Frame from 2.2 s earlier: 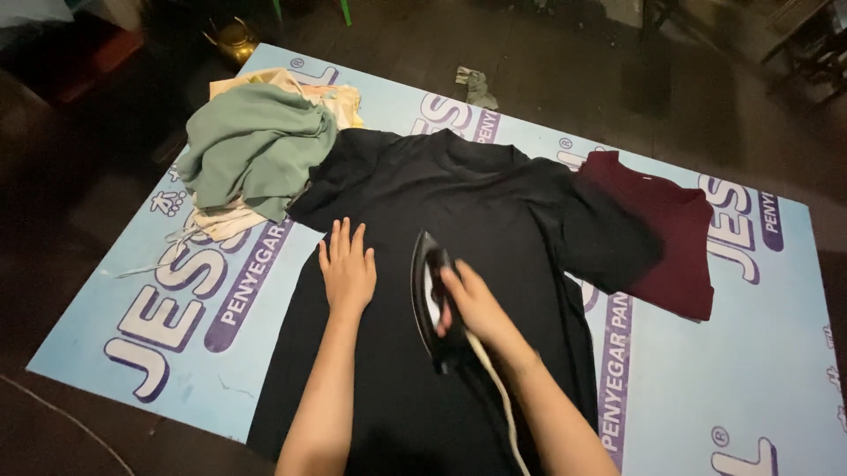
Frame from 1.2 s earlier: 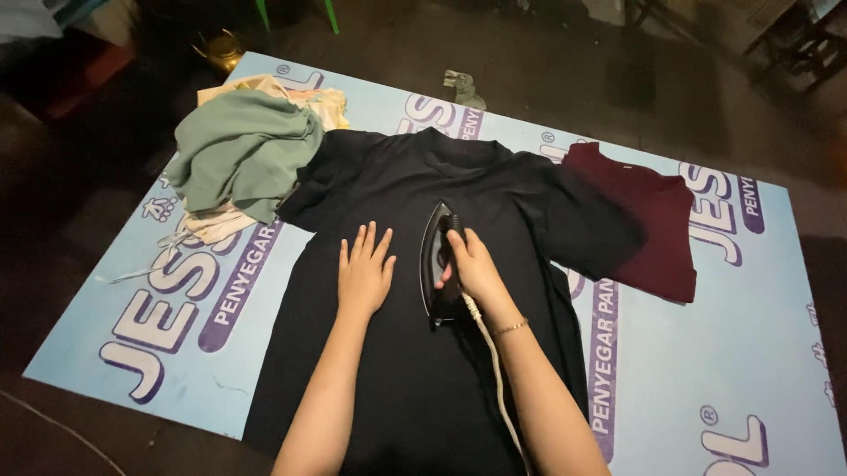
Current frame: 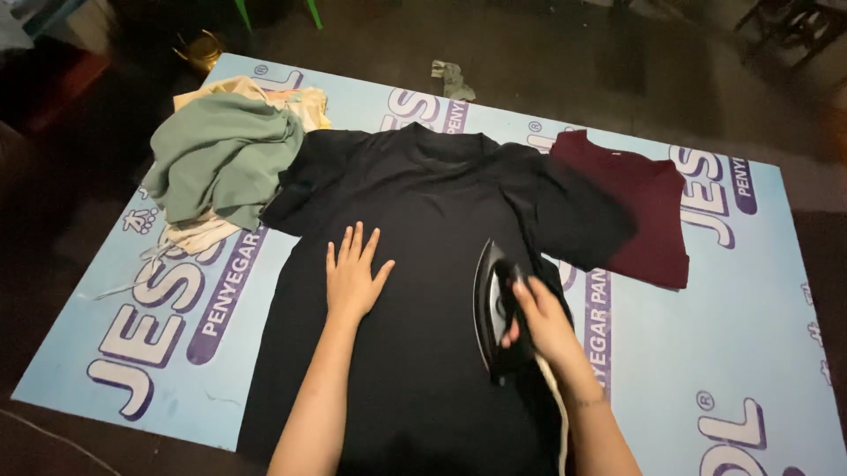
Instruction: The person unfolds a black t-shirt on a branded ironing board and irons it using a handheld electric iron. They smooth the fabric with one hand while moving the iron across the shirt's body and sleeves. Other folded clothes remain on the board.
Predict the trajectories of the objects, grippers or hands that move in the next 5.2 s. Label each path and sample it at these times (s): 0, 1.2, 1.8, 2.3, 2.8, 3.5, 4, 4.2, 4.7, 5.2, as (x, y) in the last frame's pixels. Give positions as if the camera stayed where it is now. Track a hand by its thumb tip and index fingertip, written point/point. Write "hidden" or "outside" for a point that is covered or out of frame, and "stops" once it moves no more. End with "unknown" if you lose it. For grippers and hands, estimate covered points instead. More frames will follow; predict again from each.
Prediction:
black electric iron: (502, 311) (463, 355) (379, 382) (398, 412) (442, 399) (473, 382) (469, 293) (478, 313) (513, 307) (503, 335)
left hand: (392, 261)/(378, 231) (379, 265)/(372, 233) (338, 255)/(335, 230) (328, 248)/(334, 232) (327, 251)/(330, 235) (398, 249)/(400, 224) (424, 264)/(423, 237) stops
right hand: (515, 288)/(504, 287) (464, 360)/(471, 326) (391, 412)/(372, 377) (425, 456)/(414, 436) (465, 447)/(459, 422) (479, 399)/(482, 369) (461, 280)/(472, 278) (474, 304)/(481, 303) (510, 300)/(521, 297) (505, 336)/(514, 324)

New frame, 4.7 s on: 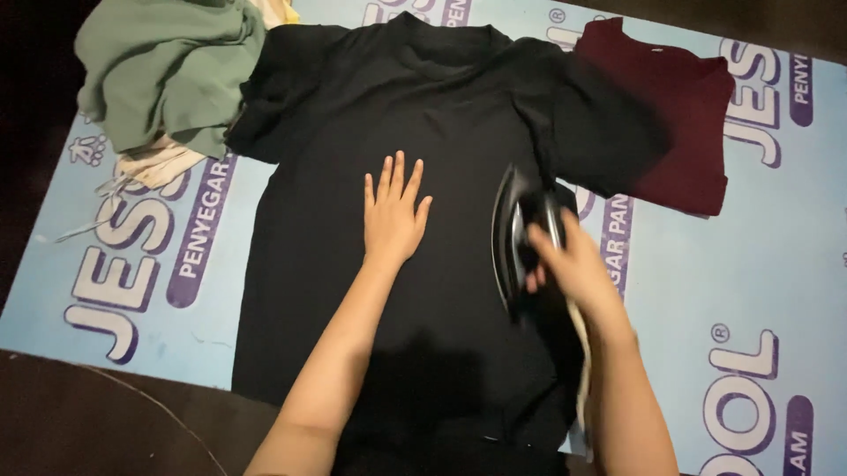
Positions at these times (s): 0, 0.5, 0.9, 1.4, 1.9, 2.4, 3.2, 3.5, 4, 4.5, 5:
black electric iron: (524, 242) (512, 273) (500, 210) (510, 272) (510, 174) (498, 293) (490, 295) (470, 231) (494, 275) (513, 184) (505, 299)
right hand: (521, 235)/(533, 230) (514, 274)/(524, 260) (501, 197)/(506, 192) (515, 273)/(521, 272) (506, 147)/(515, 156) (502, 298)/(523, 276) (494, 294)/(496, 291) (468, 215)/(481, 199) (490, 272)/(511, 253) (504, 163)/(521, 158) (507, 300)/(511, 298)

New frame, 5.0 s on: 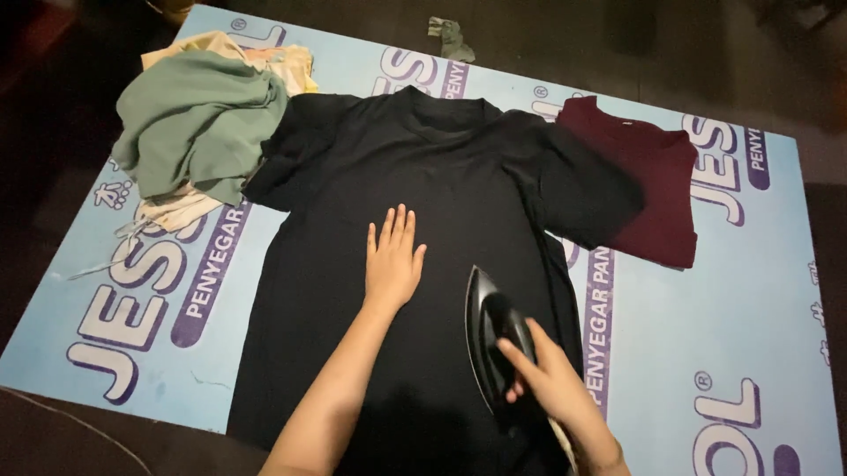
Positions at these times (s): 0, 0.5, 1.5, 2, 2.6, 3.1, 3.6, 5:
black electric iron: (498, 342) (464, 250) (425, 302) (391, 227) (377, 269) (359, 333) (335, 310) (424, 302)
black t-shirt: (426, 284) (426, 284) (426, 284) (402, 294) (415, 277) (416, 275) (416, 271) (401, 283)
left hand: (424, 244)/(411, 213) (398, 232)/(392, 203) (337, 230)/(332, 202) (295, 218)/(283, 220) (294, 205)/(291, 178) (280, 200)/(289, 187) stops
right hand: (500, 343)/(504, 341) (462, 228)/(470, 231) (424, 297)/(442, 272) (383, 200)/(394, 207) (364, 255)/(382, 238) (354, 344)/(351, 310) (318, 310)/(324, 283) (410, 291)/(434, 270)

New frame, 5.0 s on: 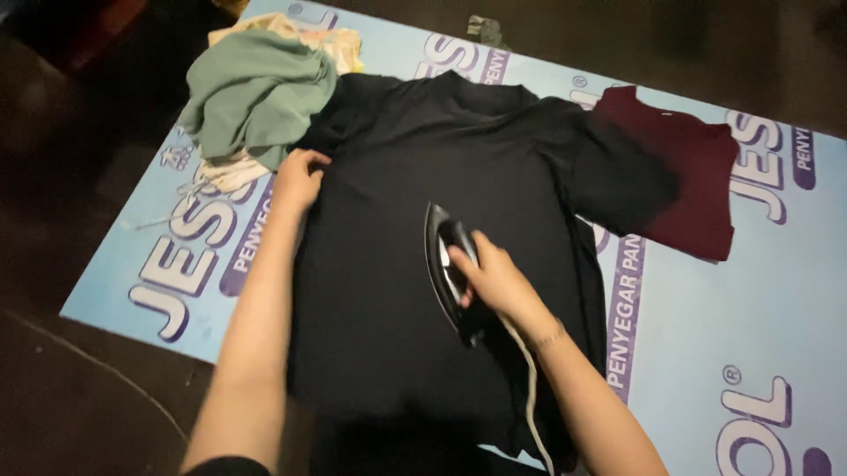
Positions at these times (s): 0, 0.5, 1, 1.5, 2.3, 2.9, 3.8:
black electric iron: (453, 270) (488, 248) (529, 298) (535, 232) (540, 235) (545, 279) (506, 222)
left hand: (320, 171)/(328, 162) (437, 205)/(448, 170) (467, 209)/(459, 178) (467, 209)/(459, 180) (466, 209)/(458, 181) (466, 212)/(458, 182) (458, 208)/(452, 182)
right hand: (441, 256)/(463, 242) (474, 229)/(500, 220) (533, 286)/(537, 296) (533, 206)/(540, 218) (538, 210)/(544, 221) (550, 265)/(565, 259) (510, 198)/(514, 202)

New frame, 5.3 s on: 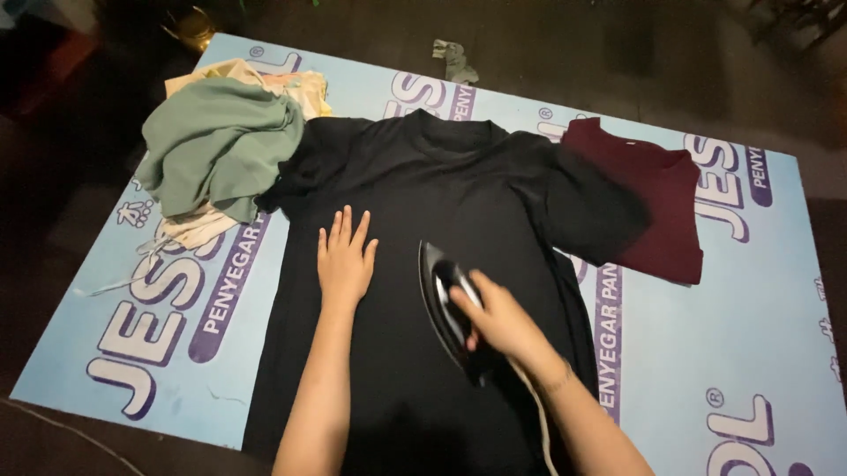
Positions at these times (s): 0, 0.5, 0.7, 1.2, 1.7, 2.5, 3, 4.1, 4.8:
black electric iron: (451, 308) (434, 283) (420, 340) (404, 243) (391, 237) (363, 257) (344, 292) (385, 291) (488, 260)
black t-shirt: (417, 291) (417, 291) (417, 291) (417, 291) (417, 291) (417, 291) (417, 291) (417, 291) (425, 276)
left hand: (375, 241)/(367, 214) (371, 237)/(360, 210) (341, 236)/(334, 209) (327, 227)/(319, 204) (286, 221)/(299, 198) (245, 222)/(281, 199) (221, 228)/(261, 205) (319, 235)/(305, 207) (438, 168)/(446, 150)
right hand: (453, 295)/(469, 280) (434, 268)/(446, 253) (421, 342)/(431, 347) (391, 220)/(413, 209) (374, 215)/(398, 203) (344, 239)/(366, 224) (331, 281)/(343, 264) (384, 273)/(398, 260) (489, 238)/(497, 236)

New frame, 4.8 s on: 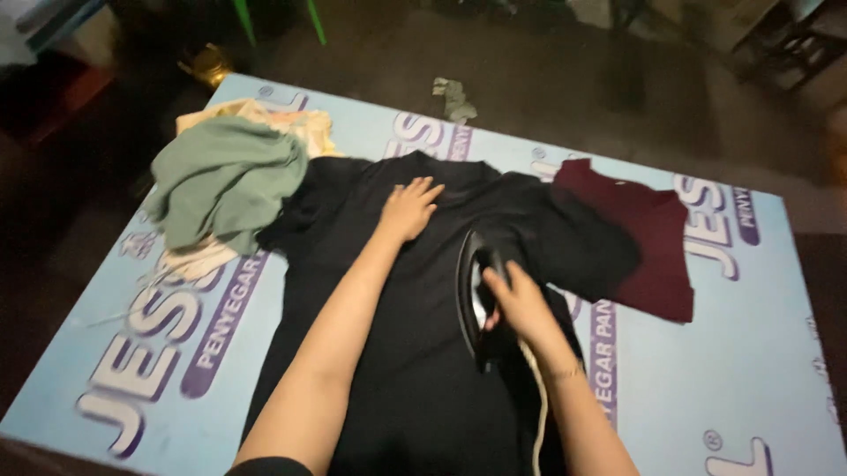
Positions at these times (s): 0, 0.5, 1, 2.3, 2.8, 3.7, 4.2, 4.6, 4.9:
black electric iron: (483, 296) (497, 282) (473, 278) (417, 336) (400, 321) (394, 373) (485, 319) (515, 355) (512, 322)
left hand: (435, 204)/(443, 187) (421, 202)/(421, 176) (363, 272)/(353, 244) (347, 276)/(337, 249) (298, 275)/(289, 278) (296, 268)/(280, 257) (293, 269)/(277, 256) (295, 269)/(277, 256) (393, 285)/(386, 258)
right hand: (484, 274)/(492, 272) (495, 258)/(502, 260) (469, 252)/(474, 258) (413, 319)/(422, 310) (391, 303)/(407, 290) (390, 369)/(399, 369) (479, 297)/(496, 288) (510, 341)/(526, 330) (511, 296)/(516, 303)

